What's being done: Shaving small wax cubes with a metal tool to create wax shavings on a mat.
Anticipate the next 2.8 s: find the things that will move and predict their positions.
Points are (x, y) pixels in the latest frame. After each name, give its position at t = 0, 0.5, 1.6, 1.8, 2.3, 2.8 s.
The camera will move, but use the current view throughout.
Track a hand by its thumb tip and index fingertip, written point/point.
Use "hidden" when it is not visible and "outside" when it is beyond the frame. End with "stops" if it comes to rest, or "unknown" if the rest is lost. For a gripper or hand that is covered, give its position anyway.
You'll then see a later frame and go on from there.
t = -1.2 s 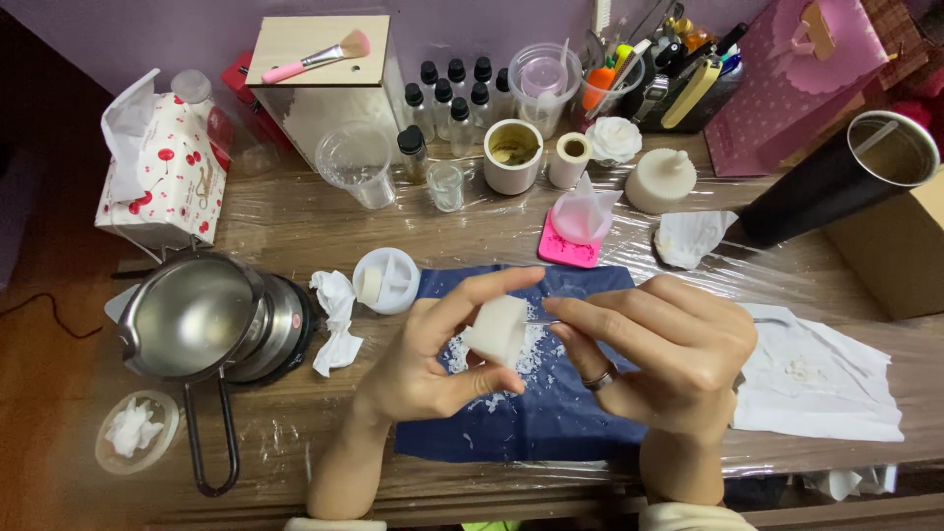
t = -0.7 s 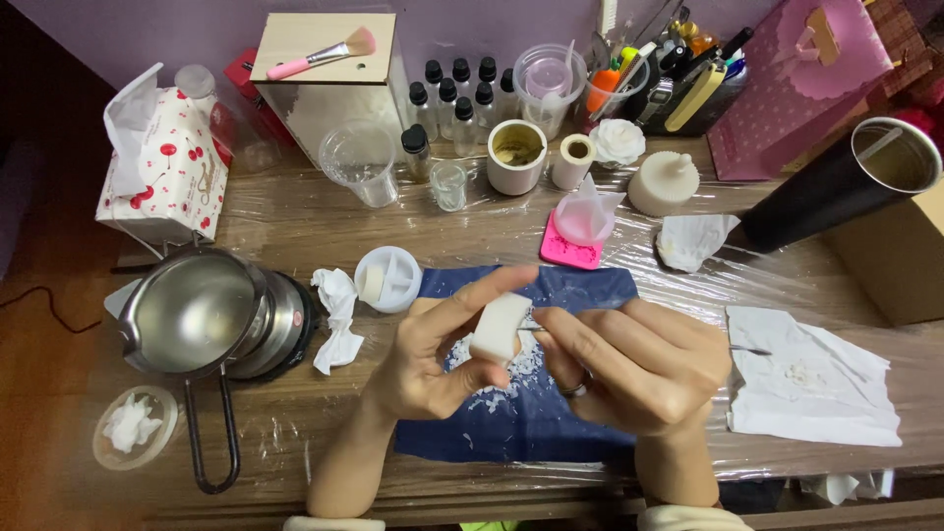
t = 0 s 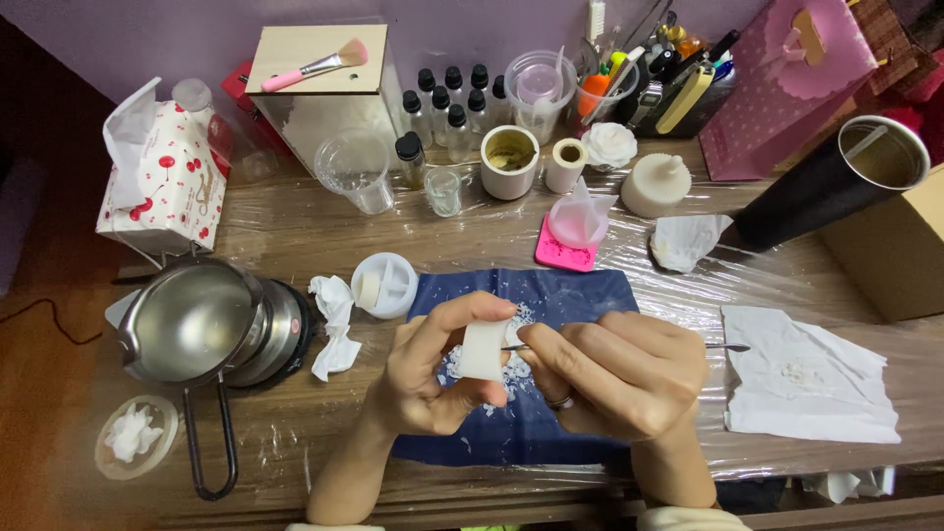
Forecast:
white wax cube: (482, 350) (474, 359) (468, 319) (474, 325) (506, 330) (499, 344)
thin metal carving tool: (519, 348) (510, 360) (541, 368) (558, 354) (544, 322) (534, 332)
left hand: (504, 398)/(500, 307) (504, 396)/(495, 322) (485, 379)/(488, 278) (494, 366)/(495, 282) (520, 383)/(523, 285) (516, 401)/(516, 303)
right hand: (541, 347)/(527, 331) (535, 361)/(517, 338) (525, 370)/(550, 353) (527, 361)/(579, 352) (551, 317)/(550, 302) (546, 332)/(544, 318)

